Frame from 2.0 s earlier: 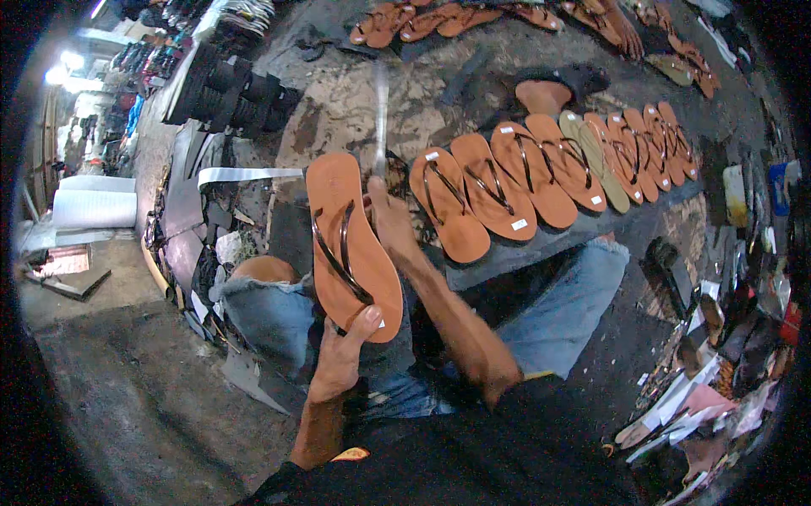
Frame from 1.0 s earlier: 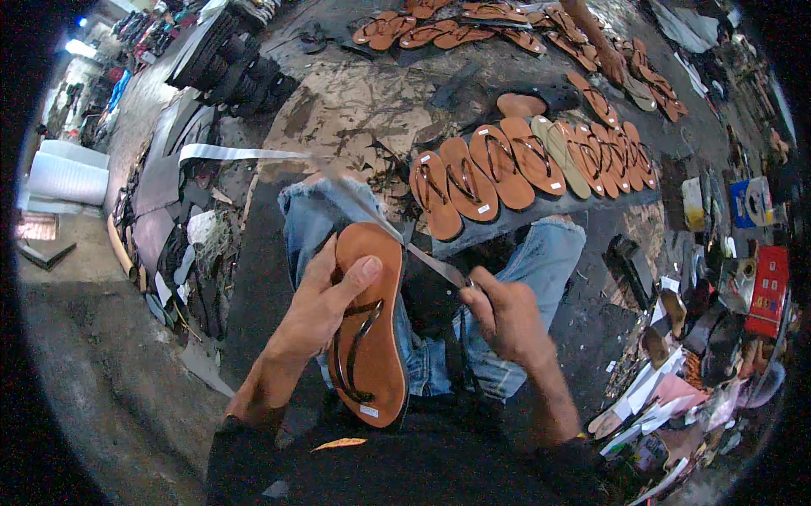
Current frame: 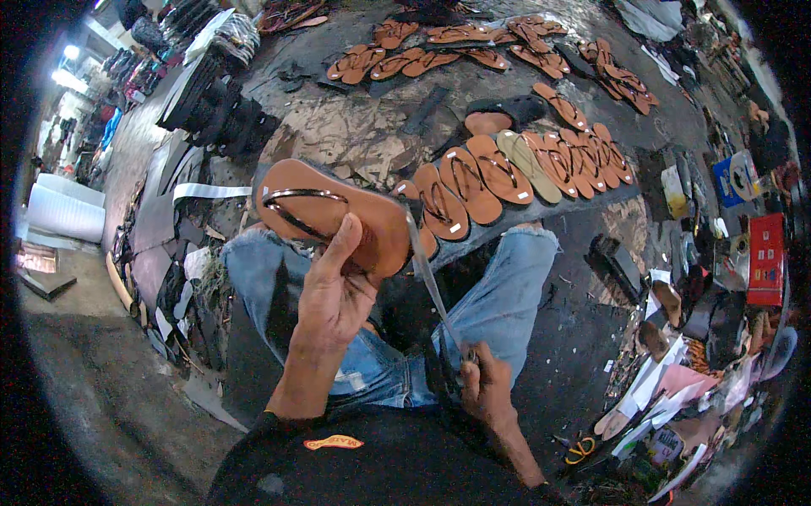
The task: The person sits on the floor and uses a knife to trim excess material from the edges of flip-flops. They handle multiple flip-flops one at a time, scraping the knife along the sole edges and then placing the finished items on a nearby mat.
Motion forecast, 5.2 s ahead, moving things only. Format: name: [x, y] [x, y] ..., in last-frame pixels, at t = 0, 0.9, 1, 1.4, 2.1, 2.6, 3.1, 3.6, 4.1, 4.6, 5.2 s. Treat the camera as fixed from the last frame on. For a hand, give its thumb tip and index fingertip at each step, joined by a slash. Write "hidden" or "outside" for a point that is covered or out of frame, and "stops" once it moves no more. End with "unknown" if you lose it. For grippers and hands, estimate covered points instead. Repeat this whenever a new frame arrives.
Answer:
long knife: [433, 291] [389, 293] [381, 274] [425, 136] [416, 363] [364, 279] [408, 310] [450, 338] [377, 274] [497, 209] [501, 231]
brown flip-flop: [336, 218] [339, 247] [341, 250] [347, 254] [356, 355] [360, 339] [335, 264] [353, 244] [344, 265] [431, 259] hidden
brown flip-flop: [418, 221] [418, 221] [418, 221] [418, 221] [418, 221] [418, 221] [418, 221] [418, 221] [418, 221] [418, 221] [397, 198]
left hand: [346, 224]/[358, 209] [335, 271]/[346, 268] [345, 274]/[351, 271] [356, 292]/[360, 278] [324, 288]/[340, 281] [354, 288]/[363, 286] [358, 247]/[380, 231] [358, 254]/[354, 236] [362, 292]/[359, 269] [404, 276]/[397, 262] [415, 199]/[407, 207]
right hand: [467, 359]/[468, 357] [421, 341]/[424, 332] [415, 317]/[420, 319] [415, 183]/[410, 191] [458, 416]/[460, 414] [413, 314]/[423, 297] [445, 272]/[447, 278] [471, 364]/[474, 367] [418, 312]/[425, 295] [466, 272]/[460, 277] [486, 270]/[480, 271]

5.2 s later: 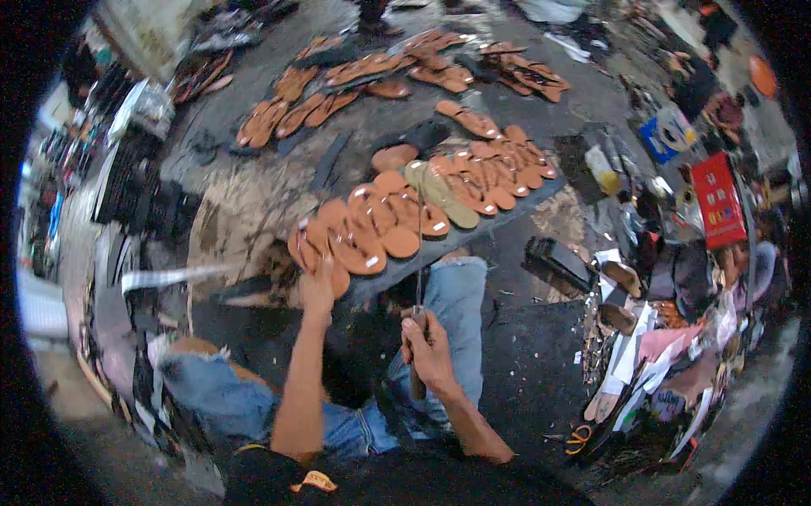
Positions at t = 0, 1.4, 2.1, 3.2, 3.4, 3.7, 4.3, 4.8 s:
long knife: [419, 272] [359, 315] [331, 283] [368, 386] [355, 409] [345, 393] [276, 310] [361, 341]
brown flip-flop: [317, 257] [285, 273] [275, 376] [293, 433] [294, 437] [289, 433] [283, 398] [240, 318]
brown flip-flop: [351, 237] [327, 253] [339, 274] stops
brown flip-flop: [383, 220] [359, 234] [362, 252] stops
brown flip-flop: [412, 204] [385, 216] [388, 226] stops
olive green flip-flop: [441, 194] [412, 205] [418, 208] stops
dark sole sheet with brown flip-flops: [495, 185] [471, 193] [479, 195] stops
left hand: [333, 255]/[329, 262] [297, 279]/[306, 280] [254, 322]/[259, 312] [250, 367]/[266, 358] [249, 369]/[265, 361] [262, 372]/[272, 361] [287, 368]/[293, 357] [284, 334]/[282, 312]
right hand: [413, 314]/[408, 315] [320, 296]/[332, 288] [321, 313]/[326, 286] [401, 433]/[407, 422] [409, 446]/[413, 441] [390, 422]/[395, 416] [301, 315]/[313, 323] [410, 405]/[412, 400]

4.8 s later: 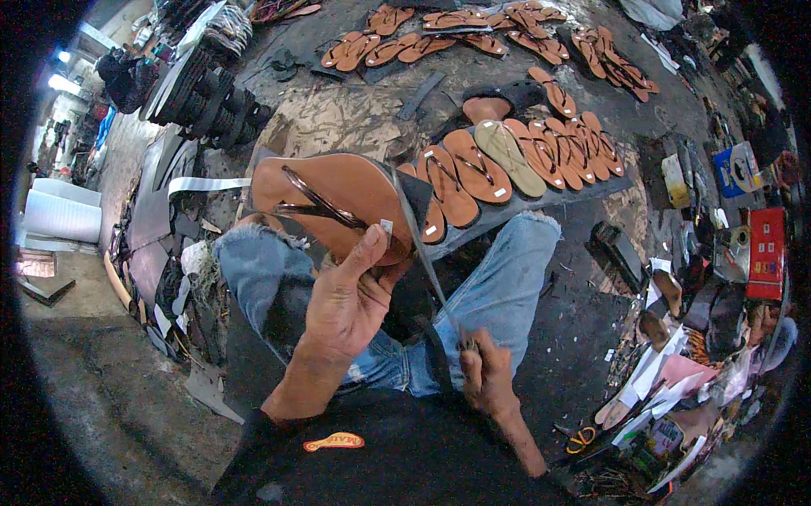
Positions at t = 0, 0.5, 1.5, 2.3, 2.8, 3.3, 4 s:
long knife: [431, 272] [395, 228] [331, 204] [415, 310] [356, 269] [445, 220] [420, 273]
brown flip-flop: [333, 205] [344, 241] [336, 267] [357, 344] [358, 354] [345, 196] [352, 278]
left hand: [368, 238]/[369, 217] [389, 289]/[382, 261] [358, 312]/[351, 289] [326, 270]/[348, 272] [363, 293]/[368, 279] [363, 200]/[370, 182] [389, 315]/[385, 291]
right hand: [464, 348]/[464, 346] [445, 290]/[458, 284] [381, 260]/[385, 256] [452, 374]/[454, 358] [418, 291]/[434, 282] [445, 239]/[441, 241] [445, 289]/[446, 299]

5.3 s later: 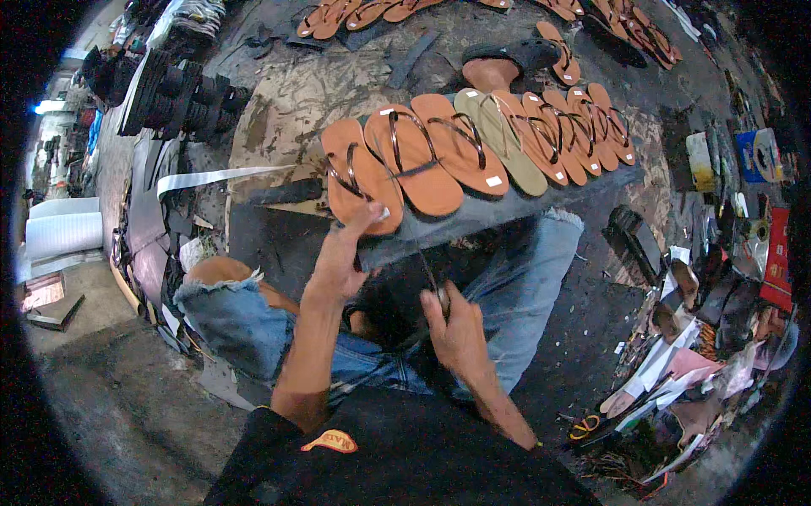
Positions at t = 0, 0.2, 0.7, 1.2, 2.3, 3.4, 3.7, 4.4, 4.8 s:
long knife: [431, 278] [425, 251] [408, 244] [341, 177] [421, 217] [377, 171] [586, 203] [419, 219] [458, 218]
brown flip-flop: [587, 68] [605, 53] stops
brown flip-flop: [360, 177] [361, 179] [360, 185] [267, 194] [303, 109] stops
brown flip-flop: [412, 159] [411, 162] [410, 169] [418, 184] [365, 173] [325, 196] [283, 191] stops
brown flip-flop: [460, 145] [458, 146] [455, 152] [459, 161] [417, 151] [422, 179] [422, 179] [375, 159] [377, 160]
olive green flip-flop: [501, 140] [498, 140] [494, 142] [501, 146] [461, 140] [461, 161] [461, 161] [430, 148] [431, 149]
dark sole sheet with brown flip-flops: [566, 147] [564, 143] [560, 137] [568, 139] [538, 137] [547, 140] [547, 140] [529, 143] [531, 140]
left hand: [370, 207]/[379, 206] [370, 208]/[376, 207] [371, 209]/[377, 213] [277, 232]/[257, 232] [376, 190]/[380, 197] [319, 214]/[331, 218] [406, 214]/[396, 217] [385, 186]/[391, 184] [388, 185]/[394, 194]
right hand: [428, 297]/[438, 305] [415, 253]/[426, 253] [400, 242]/[407, 232] [349, 214]/[349, 236] [428, 250]/[436, 252] [377, 220]/[380, 234] [535, 258]/[517, 269] [421, 254]/[433, 258] [420, 236]/[429, 234]

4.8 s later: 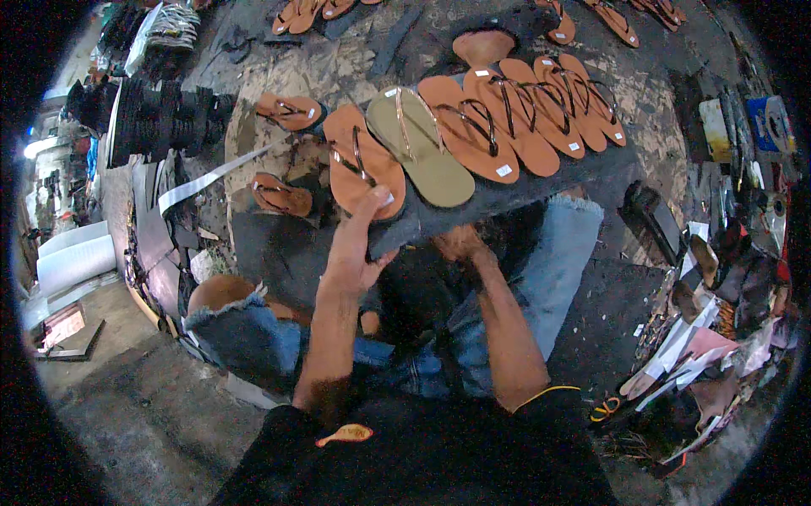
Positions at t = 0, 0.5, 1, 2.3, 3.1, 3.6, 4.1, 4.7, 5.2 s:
long knife: [459, 215] [520, 213] [587, 211] hidden [391, 204] [427, 362] [345, 279] [440, 318] [370, 268]
brown flip-flop: [364, 162] [355, 215] [279, 174] stops
olive green flip-flop: [419, 145] [431, 169] [417, 167] [352, 177] [317, 440] [315, 486] [312, 463] [252, 427] [299, 345]
dark sole sheet with brown flip-flops: [532, 126] [536, 127] [536, 127] [491, 129] [505, 135] stops
left hand: [378, 189]/[387, 196] [363, 247]/[359, 235] [436, 180]/[426, 184] [372, 177]/[383, 176] [300, 311]/[303, 280] [306, 367]/[322, 342] [335, 361]/[335, 319] [321, 336]/[314, 296] [372, 347]/[367, 314]
right hand: [424, 230]/[434, 226] [356, 172]/[363, 186] [542, 272]/[529, 275] [407, 219]/[411, 205] [384, 318]/[387, 280] [469, 415]/[473, 396] [399, 294]/[404, 276] [479, 398]/[480, 381] [436, 330]/[448, 303]

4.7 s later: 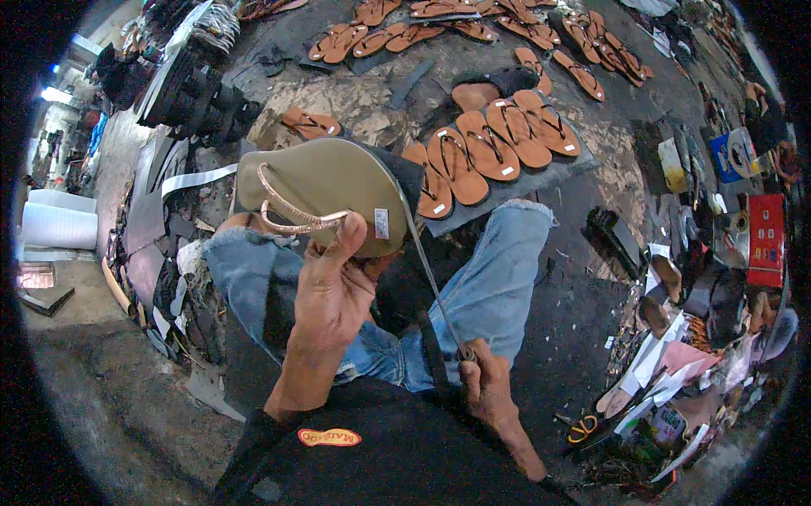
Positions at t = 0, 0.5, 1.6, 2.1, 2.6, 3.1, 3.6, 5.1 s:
long knife: [431, 278] [382, 219] [385, 290] [408, 126] [398, 290] [356, 231] [440, 187] [459, 185]
olive green flip-flop: [323, 196] [335, 231] [318, 244] [330, 251] [349, 315] [357, 318] [315, 276] [341, 225]
left hand: [351, 227]/[349, 204] [372, 288]/[370, 264] [342, 296]/[343, 283] [366, 314]/[354, 288] [315, 234]/[337, 234] [348, 255]/[354, 250] [359, 251]/[358, 231] [370, 283]/[364, 257]
right hand: [465, 353]/[463, 347] [431, 270]/[439, 260] [415, 330]/[423, 324] [384, 189]/[377, 203] [441, 341]/[446, 331] [420, 280]/[431, 270] [447, 235]/[437, 223] [443, 224]/[434, 233]

